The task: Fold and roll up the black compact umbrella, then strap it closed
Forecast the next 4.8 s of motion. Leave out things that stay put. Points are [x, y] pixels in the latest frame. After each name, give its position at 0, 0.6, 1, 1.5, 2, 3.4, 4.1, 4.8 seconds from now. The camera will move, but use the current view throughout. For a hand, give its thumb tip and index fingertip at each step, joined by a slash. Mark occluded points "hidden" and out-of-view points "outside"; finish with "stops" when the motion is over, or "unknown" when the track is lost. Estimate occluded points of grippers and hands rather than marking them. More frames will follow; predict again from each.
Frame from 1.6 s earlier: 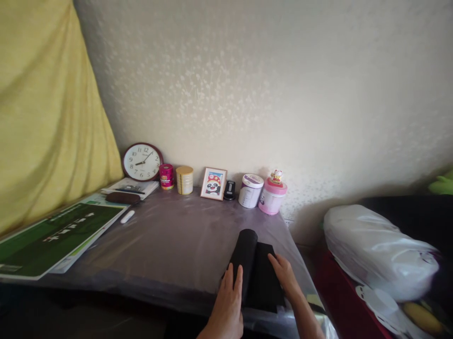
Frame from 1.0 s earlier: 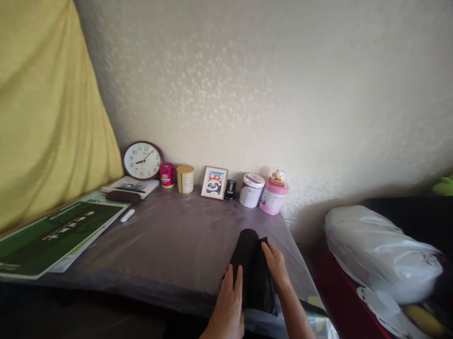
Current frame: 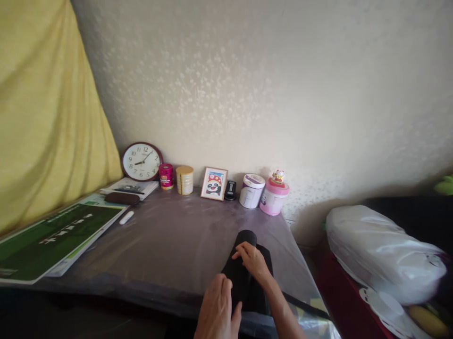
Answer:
left hand: [232, 302]/[233, 282] [237, 307]/[239, 270] [238, 306]/[237, 270] [238, 302]/[236, 270] [239, 298]/[234, 268] [230, 312]/[233, 266] [226, 308]/[227, 264] [225, 305]/[223, 277]
right hand: [240, 247]/[237, 254] [239, 266]/[231, 264] [241, 241]/[235, 245] [242, 260]/[234, 255] [256, 240]/[252, 234] [265, 256]/[263, 259] [244, 240]/[245, 236] [233, 253]/[227, 252]

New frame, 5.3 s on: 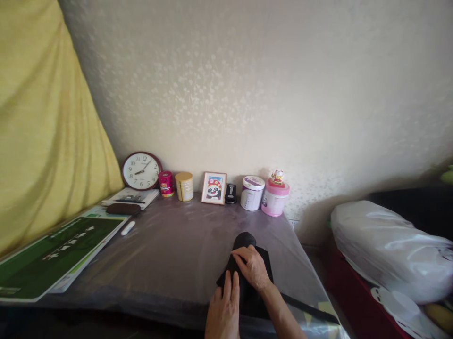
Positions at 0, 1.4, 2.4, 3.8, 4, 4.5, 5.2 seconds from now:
left hand: [227, 322]/[236, 273] [232, 319]/[233, 272] [229, 324]/[229, 275] [227, 321]/[224, 277] stops
right hand: [237, 253]/[230, 254] [274, 262]/[269, 265] [240, 246]/[241, 242] [232, 247]/[226, 251] [233, 239]/[227, 242] [269, 249]/[264, 250] [259, 254]/[258, 253]

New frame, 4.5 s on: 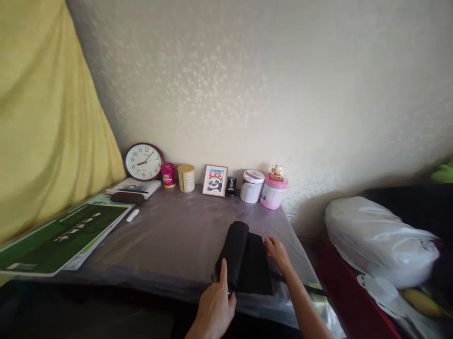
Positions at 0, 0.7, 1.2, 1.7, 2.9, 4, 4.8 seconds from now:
left hand: [229, 291]/[223, 260] [229, 292]/[222, 260] [228, 294]/[222, 261] [228, 294]/[220, 269] [227, 294]/[227, 257] [228, 293]/[227, 258] [227, 292]/[226, 253]
right hand: [267, 238]/[262, 239] [257, 242]/[256, 241] [241, 230]/[241, 228] [232, 236]/[230, 235] [242, 224]/[238, 222] [247, 239]/[248, 236] [234, 238]/[234, 234]

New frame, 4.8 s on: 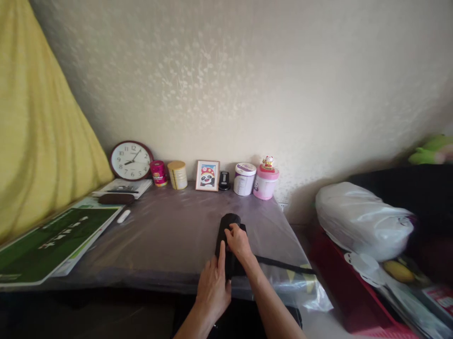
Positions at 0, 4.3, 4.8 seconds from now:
right hand: [228, 230]/[228, 226] [225, 234]/[237, 221] [226, 233]/[237, 221]

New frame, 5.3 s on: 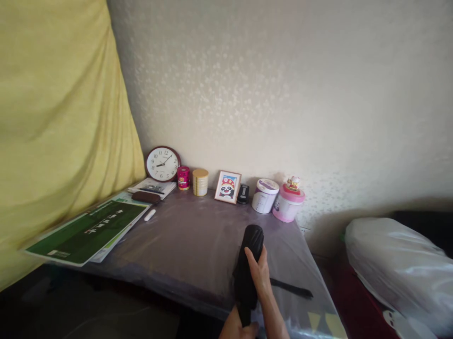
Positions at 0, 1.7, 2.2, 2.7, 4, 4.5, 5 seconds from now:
black compact umbrella: [248, 274] [255, 270] [255, 272] [254, 274] [247, 265] stops
left hand: [260, 325]/[254, 311] [258, 326]/[251, 284] [257, 331]/[248, 282] [252, 330]/[246, 277] [238, 298]/[235, 257] [235, 300]/[242, 265] [234, 301]/[245, 276]
right hand: [249, 248]/[261, 242] [256, 253]/[255, 252] [255, 254]/[252, 255] [256, 259]/[253, 258] [249, 262]/[256, 254] [250, 270]/[248, 268] [249, 264]/[249, 265]

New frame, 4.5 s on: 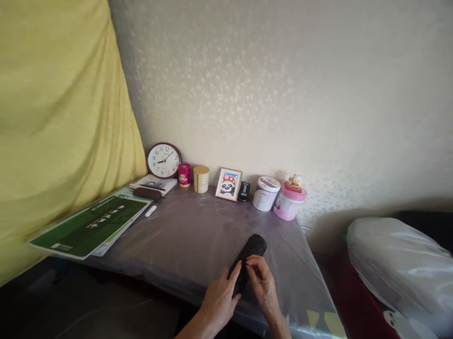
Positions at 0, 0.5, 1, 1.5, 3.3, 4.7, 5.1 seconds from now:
black compact umbrella: [245, 265] [245, 265] [243, 267] [242, 267] [265, 260] [254, 261] [267, 274]
left hand: [234, 296]/[241, 262] [233, 297]/[244, 272] [228, 305]/[232, 268] [217, 311]/[232, 270] [234, 273]/[232, 252] unknown
right hand: [249, 267]/[247, 265] [248, 261]/[248, 262] [251, 249]/[249, 248] [243, 261]/[235, 252] [291, 286]/[283, 280] [282, 279]/[281, 286] [308, 296]/[309, 301]

